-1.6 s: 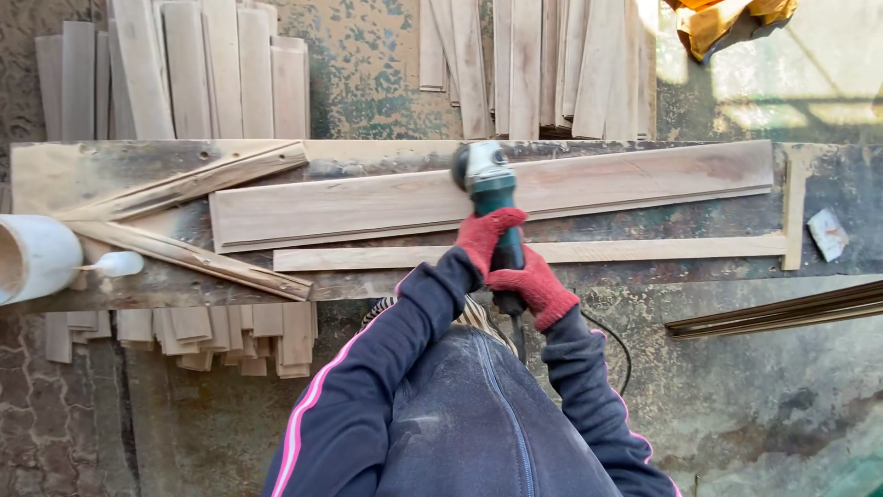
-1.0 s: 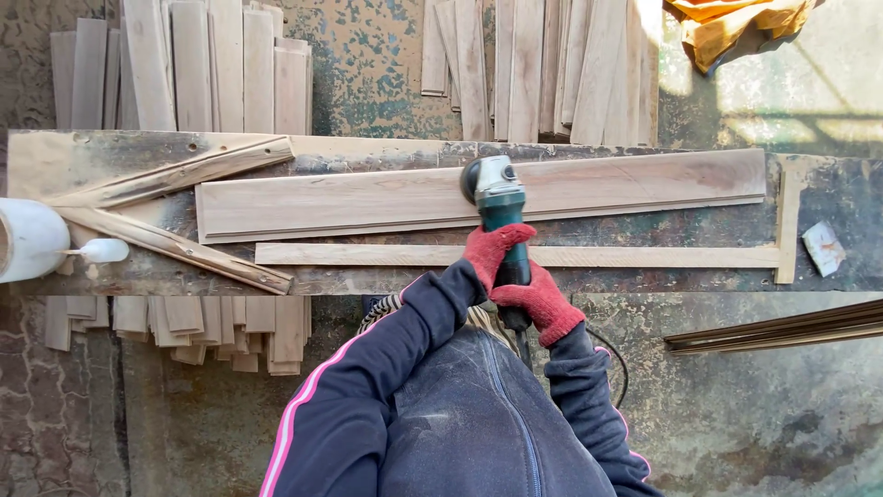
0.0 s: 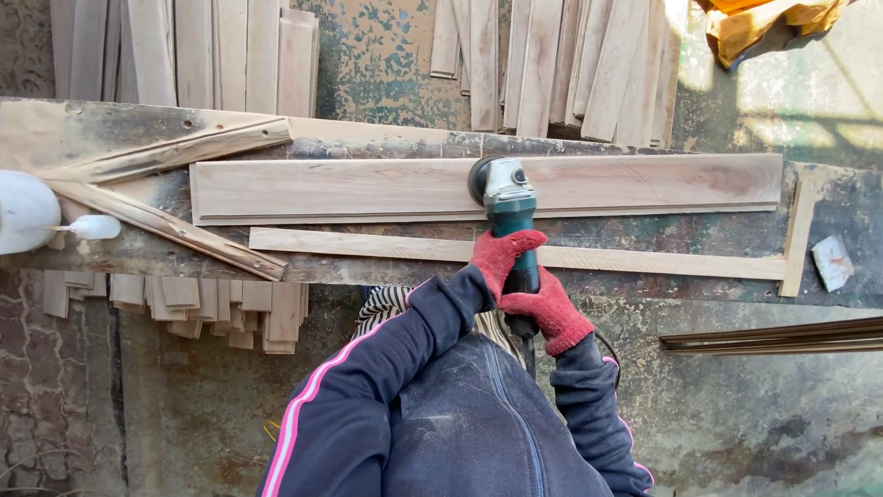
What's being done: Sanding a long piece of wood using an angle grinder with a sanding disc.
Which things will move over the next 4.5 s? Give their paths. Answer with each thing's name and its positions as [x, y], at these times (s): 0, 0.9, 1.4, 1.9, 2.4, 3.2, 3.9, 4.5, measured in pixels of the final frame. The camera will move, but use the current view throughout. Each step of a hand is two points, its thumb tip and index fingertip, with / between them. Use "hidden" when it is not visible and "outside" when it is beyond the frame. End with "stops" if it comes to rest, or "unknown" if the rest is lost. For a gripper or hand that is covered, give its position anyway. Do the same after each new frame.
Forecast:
teal angle grinder with sanding disc: [512, 224] [517, 231] [412, 230] [355, 221] [552, 207] [371, 192] [469, 199] [312, 206]
left hand: [543, 237]/[521, 228] [545, 249]/[527, 238] [442, 239]/[432, 235] [383, 222]/[380, 225] [582, 225]/[566, 212] [396, 198]/[393, 197] [473, 216]/[478, 213] [343, 209]/[341, 209]
right hand: [497, 303]/[514, 281] [490, 313]/[506, 290] [409, 314]/[423, 275] [363, 313]/[378, 253] [520, 294]/[536, 272] [375, 268]/[393, 244] [479, 279]/[482, 261] [308, 286]/[326, 262]

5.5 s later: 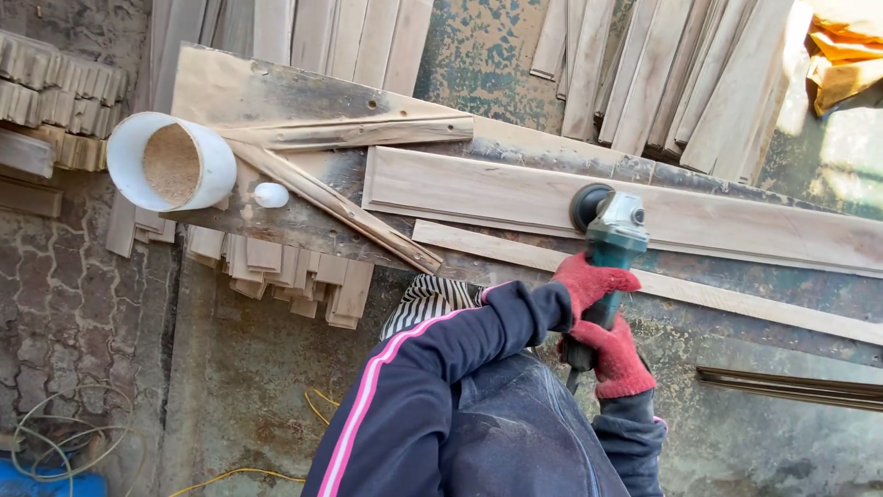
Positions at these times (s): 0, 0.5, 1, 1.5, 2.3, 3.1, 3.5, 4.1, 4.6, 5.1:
teal angle grinder with sanding disc: [610, 258] [445, 238] [421, 223] [414, 220] [406, 211] [457, 252] [392, 221] [609, 280] [456, 235] [486, 237]
left hand: [630, 284]/[611, 262] [476, 247]/[464, 243] [451, 233]/[440, 226] [440, 232]/[431, 228] [439, 216]/[429, 211] [484, 266]/[471, 255] [423, 224]/[415, 229] [625, 306]/[608, 282] [492, 246]/[478, 237] [513, 257]/[501, 247]
right hand: [561, 333]/[576, 312] [436, 327]/[452, 291] [410, 312]/[429, 284] [407, 307]/[426, 281] [397, 301]/[418, 273] [447, 337]/[466, 311] [396, 313]/[411, 278] [562, 338]/[574, 327] [443, 315]/[459, 294] [462, 313]/[480, 291]

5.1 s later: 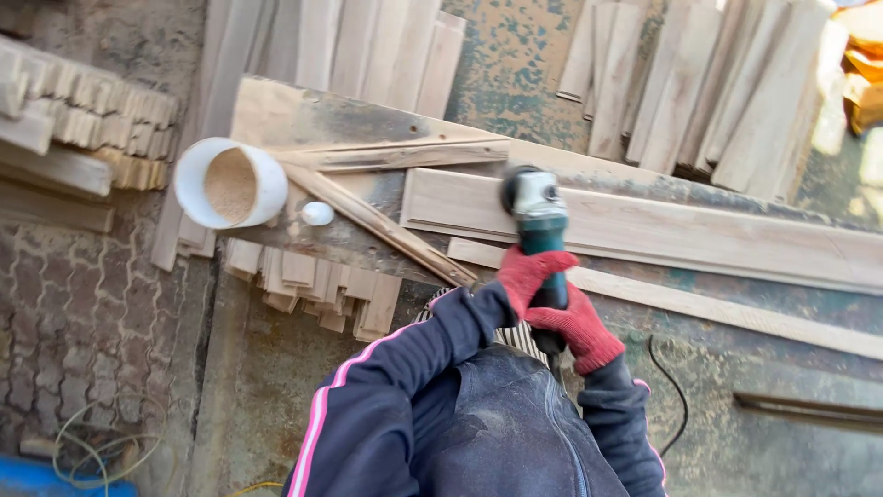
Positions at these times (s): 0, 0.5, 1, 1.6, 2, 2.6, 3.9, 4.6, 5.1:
teal angle grinder with sanding disc: [542, 240] [785, 448] outside outside outside outside [799, 490] [761, 380] [591, 280]
long wide wooden plank: [676, 233] [676, 233] [642, 228] [683, 279] outside [574, 210] [618, 250] [639, 237] [639, 237]
left hand: [571, 260]/[557, 250] [774, 437]/[769, 417] [599, 248]/[607, 199] [654, 275]/[652, 265] outside [559, 212]/[556, 211] [612, 247]/[598, 195] [769, 408]/[740, 346] [626, 300]/[606, 285]
right hand: [520, 316]/[536, 294] [722, 464]/[738, 411] outside/[736, 482] outside outside outside/[755, 465] [761, 496]/[759, 458] [725, 414]/[714, 367] [550, 359]/[567, 335]

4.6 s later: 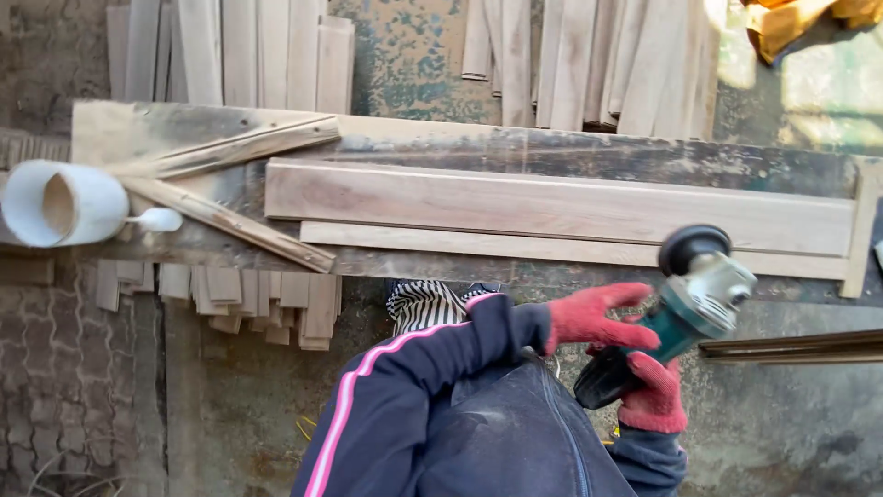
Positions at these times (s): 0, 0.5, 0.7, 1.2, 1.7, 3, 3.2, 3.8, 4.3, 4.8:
teal angle grinder with sanding disc: [672, 322] [491, 250] [466, 249] [474, 237] [416, 227] [423, 229] [390, 223] [338, 221] [317, 219] [422, 219]
left hand: [644, 343]/[646, 291] [517, 261]/[507, 252] [500, 270]/[489, 253] [509, 262]/[496, 242] [449, 247]/[440, 232] [436, 225]/[441, 235] [416, 239]/[409, 230] [374, 230]/[372, 224] [336, 289]/[359, 223] [453, 242]/[447, 228]
right hand: [636, 362]/[631, 317] [464, 333]/[485, 309] [433, 326]/[458, 298] [441, 303]/[459, 291] [383, 296]/[406, 282] [392, 295]/[413, 282] [369, 294]/[389, 276] [319, 291]/[341, 273] [301, 288]/[323, 267] [392, 288]/[408, 276]

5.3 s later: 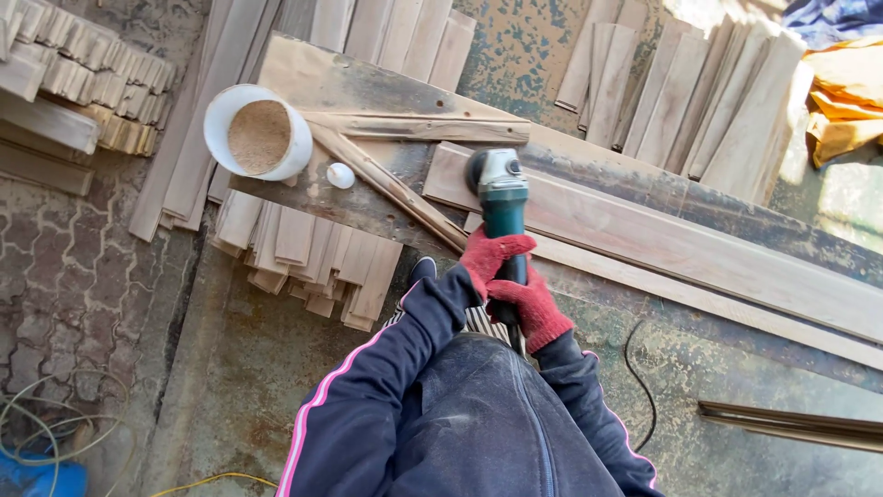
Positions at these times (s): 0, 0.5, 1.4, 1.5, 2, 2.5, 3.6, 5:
teal angle grinder with sanding disc: [504, 218] [489, 222] [630, 242] [613, 236] [487, 195] [590, 232] [653, 268] [593, 256]
left hand: [528, 241]/[515, 232] [516, 243]/[498, 232] [647, 275]/[621, 253] [628, 266]/[604, 247] [516, 214]/[497, 209] [604, 264]/[581, 246] [657, 297]/[637, 274] [608, 284]/[587, 262]
right hand: [487, 287]/[500, 275] [479, 291]/[492, 279] [598, 305]/[604, 291] [583, 300]/[590, 288] [481, 265]/[492, 255] [551, 293]/[558, 284] [615, 322]/[621, 314] [555, 323]/[560, 317]

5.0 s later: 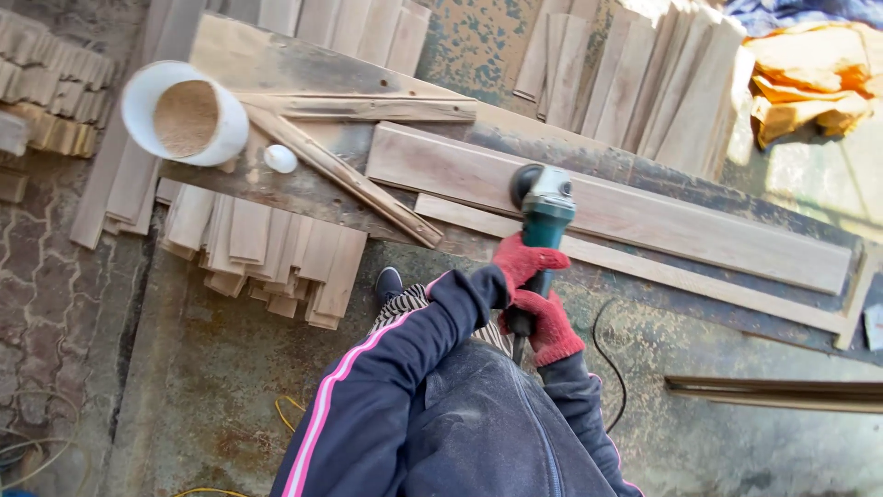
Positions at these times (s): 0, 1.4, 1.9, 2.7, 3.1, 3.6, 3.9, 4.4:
teal angle grinder with sanding disc: [544, 231] [479, 220] [438, 214] [426, 197] [462, 199] [414, 203] [445, 204] [425, 190]
left hand: [560, 258]/[541, 239] [504, 246]/[487, 230] [469, 230]/[450, 222] [458, 204]/[443, 198] [486, 212]/[475, 207] [438, 211]/[430, 209] [471, 220]/[459, 207] [447, 199]/[439, 198]
right hand: [507, 298]/[513, 293] [453, 299]/[460, 288] [433, 289]/[443, 280] [421, 259]/[434, 254] [438, 262]/[451, 258] [396, 269]/[413, 264] [415, 268]/[431, 266] [399, 252]/[415, 250]

